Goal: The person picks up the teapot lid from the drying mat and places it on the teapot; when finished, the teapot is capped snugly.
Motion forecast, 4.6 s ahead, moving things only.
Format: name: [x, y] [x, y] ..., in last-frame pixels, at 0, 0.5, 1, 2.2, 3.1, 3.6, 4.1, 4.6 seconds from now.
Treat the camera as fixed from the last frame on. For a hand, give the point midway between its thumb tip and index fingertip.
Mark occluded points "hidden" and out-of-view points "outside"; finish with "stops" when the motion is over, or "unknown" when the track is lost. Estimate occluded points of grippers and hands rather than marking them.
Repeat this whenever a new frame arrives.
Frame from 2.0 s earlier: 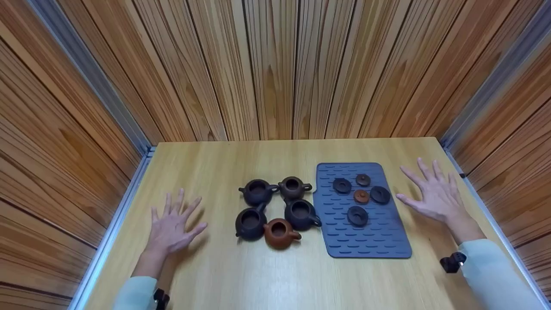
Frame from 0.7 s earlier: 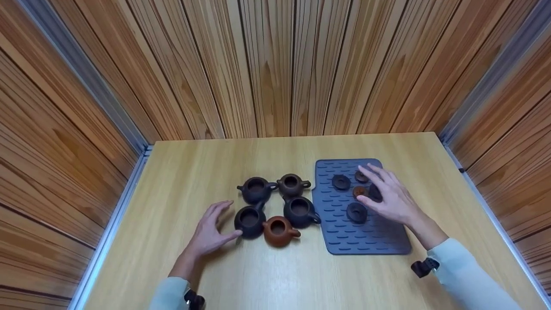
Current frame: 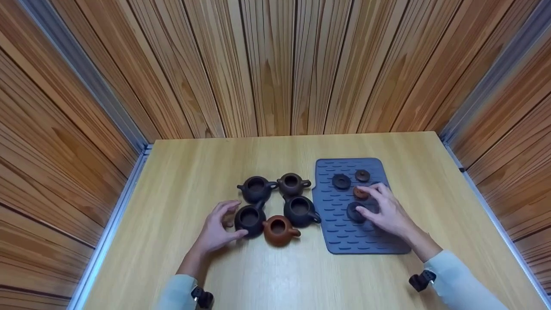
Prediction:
dark round teapot lid: [356, 212] [356, 212] [357, 211] [355, 207] [352, 200] [338, 193] [315, 192] [290, 194]
right hand: [361, 199] [360, 208] [360, 211] [359, 207] [353, 197] [338, 191] [314, 190] [291, 193]

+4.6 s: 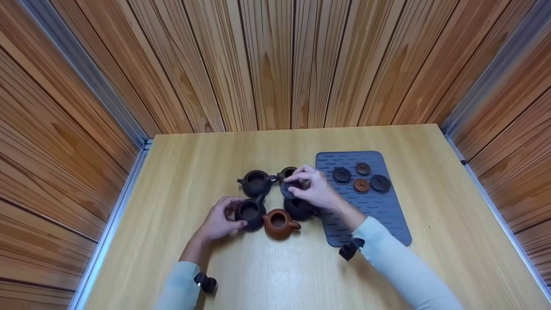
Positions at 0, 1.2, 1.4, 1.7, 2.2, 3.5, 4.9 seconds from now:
dark round teapot lid: [290, 188] [254, 199] [251, 202] [249, 206] stops
right hand: [291, 186] [254, 197] [252, 200] [251, 203] [250, 206] [249, 207] [297, 179]

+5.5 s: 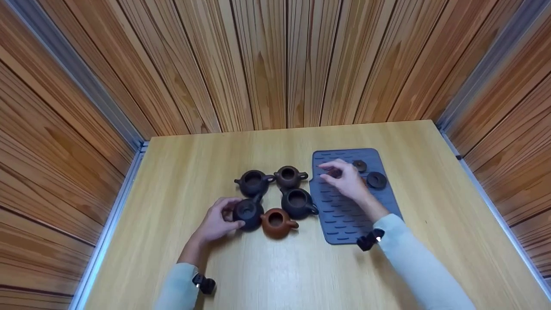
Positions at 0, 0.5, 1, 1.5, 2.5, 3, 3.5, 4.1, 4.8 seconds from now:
left hand: [247, 212] [246, 211] [246, 212] [246, 211] [248, 210] [259, 206] [275, 214] [279, 221] [279, 222]
right hand: [324, 172] [348, 174] [357, 177] [362, 183] stops

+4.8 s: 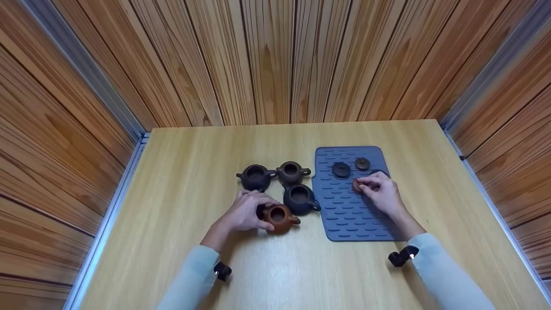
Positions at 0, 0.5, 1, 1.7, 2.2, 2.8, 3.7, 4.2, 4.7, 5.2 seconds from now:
red-brown clay teapot lid: [358, 185] [348, 185] [331, 188] [307, 197] [287, 205] [278, 212] stops
right hand: [363, 184] [351, 185] [334, 188] [309, 198] [290, 205] [282, 212] [279, 214] [279, 214] [278, 215] [283, 216]

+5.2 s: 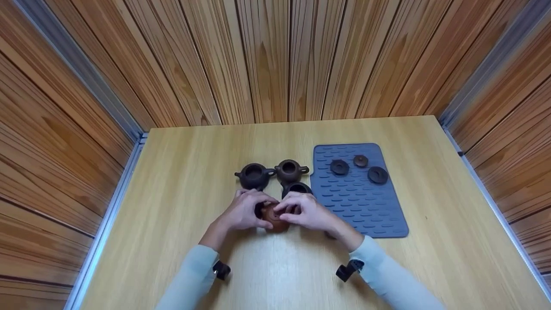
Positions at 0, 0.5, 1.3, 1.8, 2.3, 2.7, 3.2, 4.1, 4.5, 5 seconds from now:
left hand: [280, 216] [280, 216] [279, 216] [280, 215] [280, 215] [280, 215] [279, 216] [279, 202] [286, 189] [295, 187]
right hand: [281, 215] [300, 205] [332, 184] [356, 174] [379, 170] stops

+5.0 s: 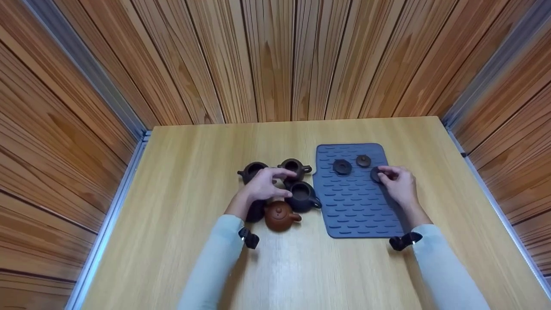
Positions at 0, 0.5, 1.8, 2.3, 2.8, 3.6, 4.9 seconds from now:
dark round teapot lid: [380, 174] [379, 174] [377, 172] [369, 172] [350, 173] [314, 180] [300, 191]
right hand: [383, 172] [383, 171] [382, 170] [373, 169] [353, 171] [316, 178] [303, 189]

